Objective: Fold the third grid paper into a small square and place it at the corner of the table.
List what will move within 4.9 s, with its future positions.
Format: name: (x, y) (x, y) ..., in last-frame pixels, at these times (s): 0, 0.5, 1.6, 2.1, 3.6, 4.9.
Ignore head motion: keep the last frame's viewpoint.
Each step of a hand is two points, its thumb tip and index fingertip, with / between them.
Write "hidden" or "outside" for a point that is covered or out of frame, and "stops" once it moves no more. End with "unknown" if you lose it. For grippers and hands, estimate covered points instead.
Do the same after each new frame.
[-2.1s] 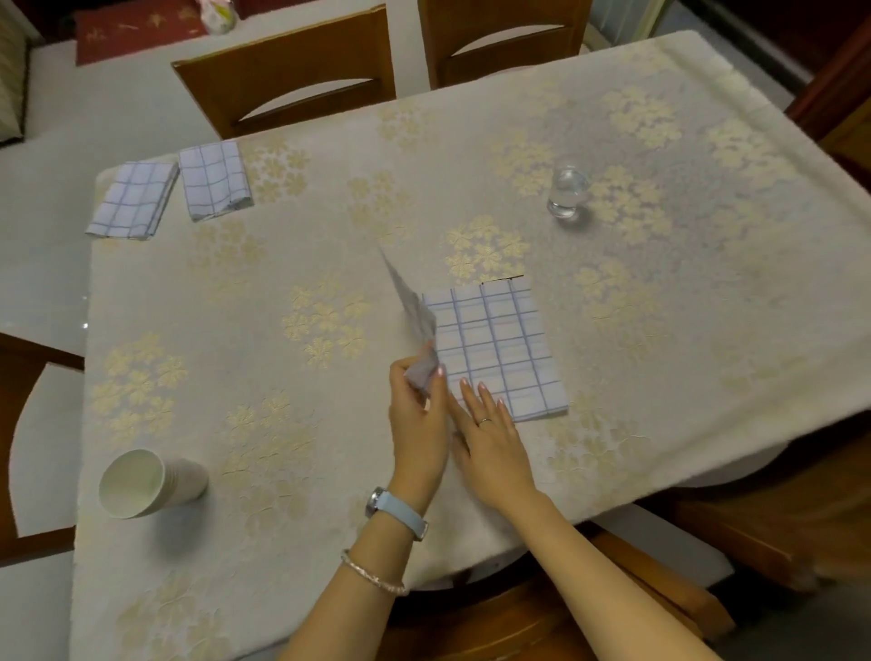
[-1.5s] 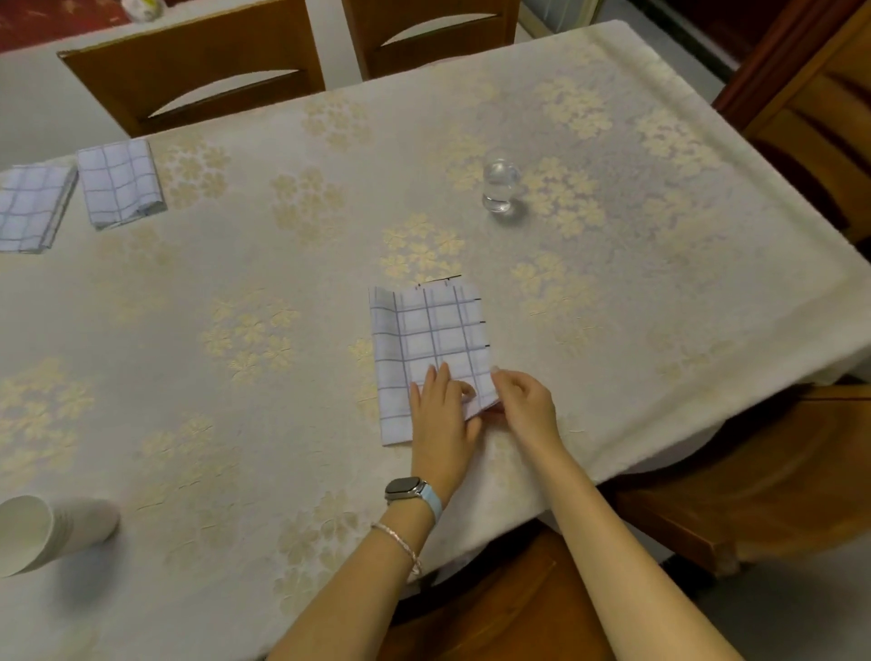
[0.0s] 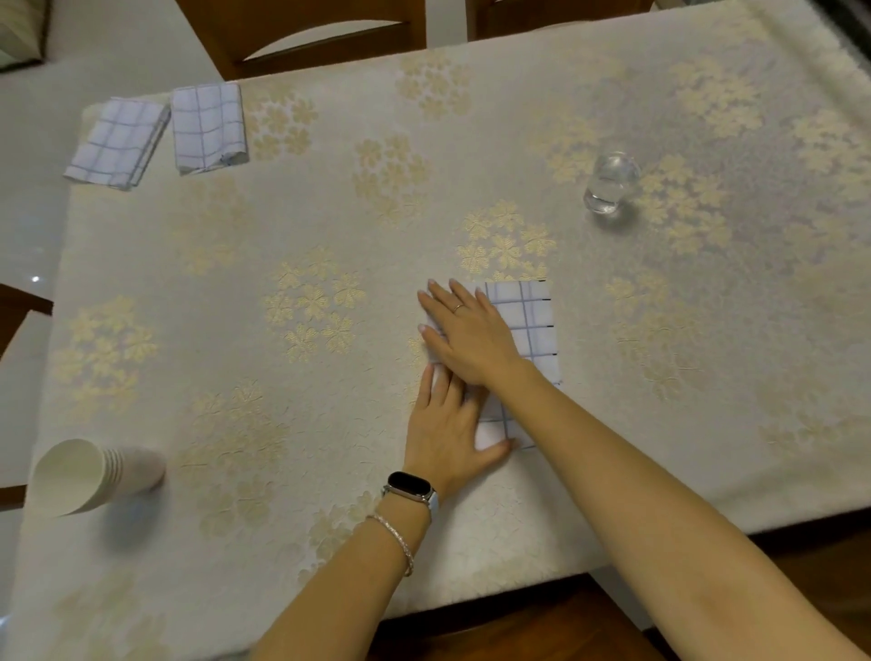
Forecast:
white grid paper: (501, 357) (491, 363) (498, 367) (491, 393) (488, 368) (481, 367)
left hand: (516, 432)/(483, 371) (469, 436)/(450, 378) (438, 446)/(454, 424) (430, 461)/(454, 429) (432, 367)/(422, 347) (452, 370)/(430, 328)
right hand: (424, 325)/(424, 288) (494, 420)/(498, 371) (547, 458)/(523, 415) (563, 464)/(529, 436) (547, 367)/(556, 386) (514, 368)/(534, 318)

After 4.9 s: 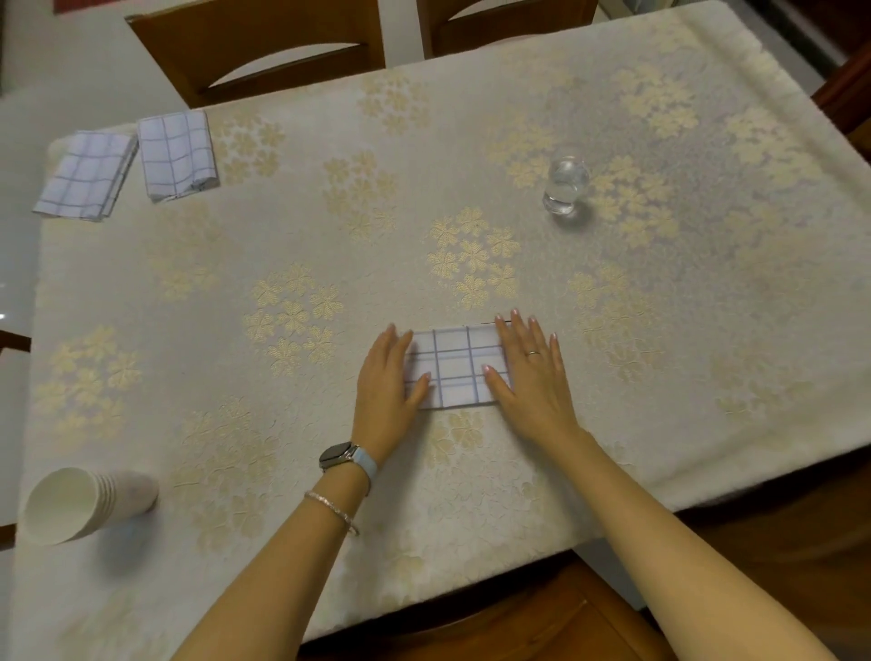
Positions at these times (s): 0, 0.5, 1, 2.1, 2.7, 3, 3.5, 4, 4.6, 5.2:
white grid paper: (457, 365) (467, 364) (472, 360) (170, 635) outside outside outside outside outside outside
left hand: (430, 370)/(407, 332) (442, 427)/(452, 398) (454, 411)/(460, 393) outside/(24, 650) outside outside outside outside outside outside
right hand: (488, 363)/(503, 315) (522, 411)/(523, 398) (491, 380)/(481, 366) (141, 636)/(131, 599) outside outside outside outside outside outside

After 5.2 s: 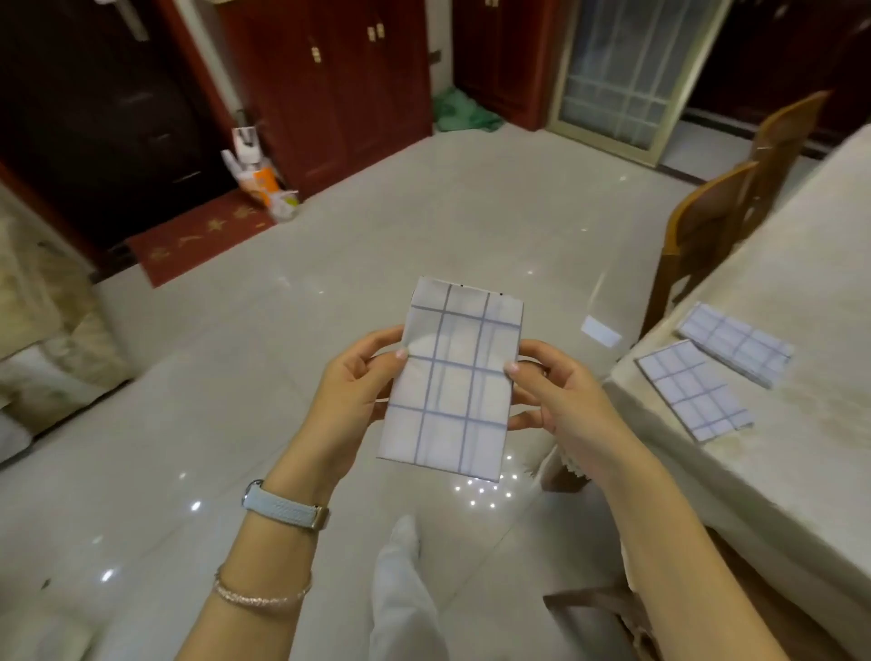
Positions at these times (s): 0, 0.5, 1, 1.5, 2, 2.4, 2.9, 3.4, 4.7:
white grid paper: (453, 377) (539, 266) (662, 231) (765, 248) (754, 297) stops
white grid paper: (694, 390) (694, 390) (694, 390) (694, 390) (694, 390) (694, 390) (694, 390) (679, 389) (675, 400)
left hand: (402, 350)/(415, 330) (514, 228)/(528, 226) (653, 193)/(661, 196) (779, 213)/(786, 216) (770, 273)/(777, 281) (778, 284)/(790, 287) (734, 359)/(748, 374) (714, 376)/(726, 389) (733, 324)/(759, 331)
right hand: (511, 366)/(494, 351) (583, 266)/(579, 257) (698, 241)/(698, 237) (789, 261)/(795, 266) (777, 299)/(774, 317) (772, 319)/(772, 334) (705, 402)/(715, 418) (664, 407)/(671, 429) (718, 352)/(732, 367)

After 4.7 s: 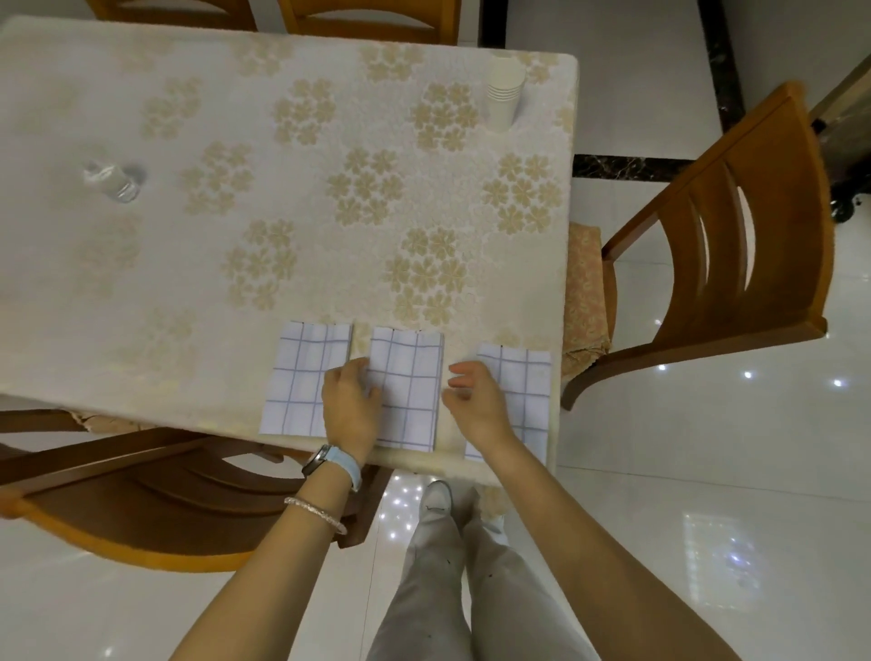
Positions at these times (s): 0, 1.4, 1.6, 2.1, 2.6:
white grid paper: (306, 379) (306, 379) (306, 379) (308, 379) (349, 388)
white grid paper: (403, 388) (428, 395) stops
left hand: (373, 388)/(364, 359) (345, 377)/(348, 361) (284, 384)/(281, 363) (266, 384)/(268, 372) (311, 386)/(310, 384)
right hand: (444, 390)/(450, 370) (449, 379)/(454, 360) (377, 383)/(383, 362) (338, 383)/(348, 368) (379, 393)/(385, 381)

